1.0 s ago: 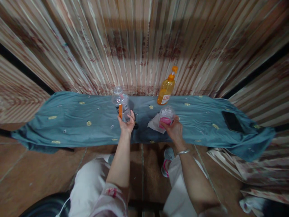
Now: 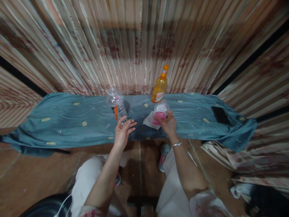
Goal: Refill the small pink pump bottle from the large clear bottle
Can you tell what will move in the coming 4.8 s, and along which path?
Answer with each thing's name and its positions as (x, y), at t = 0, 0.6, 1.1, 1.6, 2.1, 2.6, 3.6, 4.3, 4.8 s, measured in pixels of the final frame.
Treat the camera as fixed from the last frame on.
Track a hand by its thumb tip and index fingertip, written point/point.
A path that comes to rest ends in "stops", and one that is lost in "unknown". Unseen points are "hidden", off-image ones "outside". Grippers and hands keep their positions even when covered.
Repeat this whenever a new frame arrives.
small bottle with pink label: (160, 113) (139, 121) (122, 127) (118, 130) (122, 128) (125, 123) (126, 122) (137, 124) (140, 125)
white tissue: (149, 122) (149, 122) (149, 122) (149, 122) (149, 122) (149, 122) (154, 119) (153, 120) (147, 112)
left hand: (131, 121)/(127, 117) (143, 135)/(135, 119) (128, 134)/(123, 129) (122, 138)/(117, 132) (125, 137)/(120, 130) (130, 132)/(125, 125) (132, 130)/(127, 125) (141, 131)/(137, 126) (146, 132)/(142, 127)
right hand: (156, 115)/(164, 113) (135, 127)/(141, 119) (135, 116)/(136, 113) (130, 129)/(129, 121) (131, 119)/(133, 117) (135, 118)/(136, 115) (155, 120)/(162, 111) (158, 119)/(156, 117) (148, 116)/(149, 112)

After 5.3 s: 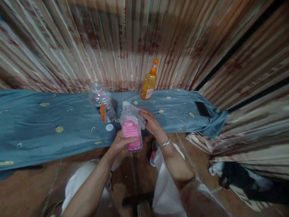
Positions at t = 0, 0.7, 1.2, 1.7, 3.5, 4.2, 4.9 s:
small bottle with pink label: (131, 131) (131, 130) (131, 130) (130, 129) (133, 129) (113, 125) (107, 127)
white tissue: (137, 113) (125, 115) (122, 122) (131, 115) (146, 124) (145, 119) (139, 119)
right hand: (138, 112)/(135, 110) (120, 130)/(117, 125) (125, 120)/(121, 122) (133, 115)/(131, 114) (141, 120)/(138, 120) (148, 114)/(147, 112) (139, 122)/(140, 113)

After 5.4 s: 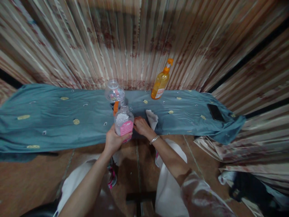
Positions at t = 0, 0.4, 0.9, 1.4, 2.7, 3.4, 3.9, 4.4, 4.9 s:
small bottle with pink label: (125, 124) (130, 126) (135, 130) (135, 130) (135, 130) (137, 128) (142, 127) (140, 128) (143, 127)
black pump cap: (137, 116) (142, 109) (143, 119) (145, 121) (142, 121) (145, 118) (150, 112) (149, 117) (149, 113)
left hand: (131, 132)/(123, 126) (134, 136)/(126, 128) (137, 140)/(132, 130) (136, 139)/(132, 129) (136, 140)/(132, 129) (140, 137)/(135, 127) (143, 136)/(139, 126) (141, 137)/(137, 128) (145, 139)/(141, 129)
right hand: (133, 126)/(131, 123) (141, 112)/(141, 106) (143, 124)/(138, 118) (139, 127)/(144, 119) (141, 128)/(137, 116) (143, 123)/(141, 117) (145, 119)/(149, 114) (144, 122)/(147, 119) (148, 122)/(150, 104)

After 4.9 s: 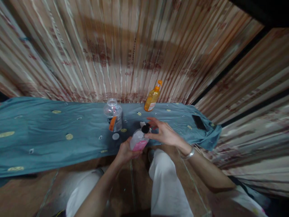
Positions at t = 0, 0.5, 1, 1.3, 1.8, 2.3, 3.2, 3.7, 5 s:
small bottle with pink label: (139, 140) (149, 153) (157, 156) (168, 151) (168, 126) (158, 110) (156, 108) (153, 107) (153, 107)
white tissue: (143, 124) (143, 124) (143, 124) (143, 124) (143, 124) (143, 124) (143, 124) (145, 132) (144, 123)
black pump cap: (145, 128) (148, 122) (158, 126) (169, 128) (172, 109) (163, 97) (160, 98) stops
left hand: (141, 152)/(137, 141) (149, 159)/(149, 154) (155, 160)/(151, 148) (161, 157)/(156, 141) (162, 149)/(153, 131) (163, 137)/(153, 123) (143, 132)/(139, 126) (118, 123)/(92, 116) (125, 124)/(117, 117)
right hand: (144, 136)/(145, 119) (152, 129)/(142, 127) (157, 129)/(152, 129) (165, 132)/(160, 130) (166, 112)/(166, 112) (158, 97)/(162, 100) (157, 100)/(162, 99) (145, 125)/(145, 121) (143, 123)/(143, 117)

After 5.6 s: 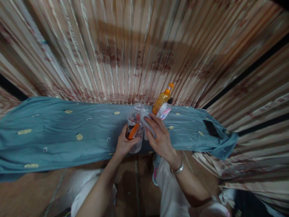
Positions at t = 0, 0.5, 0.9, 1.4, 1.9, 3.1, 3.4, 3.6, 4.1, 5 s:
large clear bottle with orange and black label: (135, 128) (134, 132) (141, 134) (137, 129) (131, 128) (115, 121) (110, 122) (109, 122) (109, 123) (127, 129)
white tissue: (145, 121) (124, 131) (140, 124) (151, 127) (151, 148) (158, 133) (154, 134) stops
white bottle cap: (124, 139) (124, 139) (124, 139) (124, 139) (124, 139) (124, 139) (124, 139) (124, 139) (131, 134) (149, 123)
left hand: (140, 136)/(133, 124) (139, 139)/(133, 127) (140, 142)/(137, 128) (138, 137)/(130, 124) (134, 135)/(127, 122) (124, 131)/(108, 118) (120, 130)/(106, 121) (119, 130)/(105, 122) (118, 132)/(103, 122) (126, 136)/(122, 124)
right hand: (150, 128)/(144, 117) (138, 132)/(134, 131) (147, 121)/(140, 120) (152, 121)/(150, 119) (152, 138)/(151, 132) (158, 129)/(154, 124) (155, 133)/(153, 127) (141, 136)/(142, 128) (123, 143)/(122, 140) (149, 127)/(148, 119)

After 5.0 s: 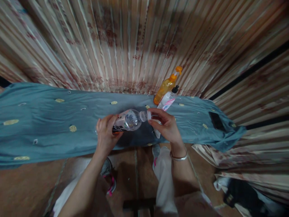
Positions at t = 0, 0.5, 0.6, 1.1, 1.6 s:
white bottle cap: (149, 115) (148, 117) (148, 117) (147, 117) (140, 113)
right hand: (149, 121)/(148, 111) (148, 123)/(146, 112) (147, 122)/(146, 113) (145, 121)/(146, 114) (141, 118)/(134, 107)

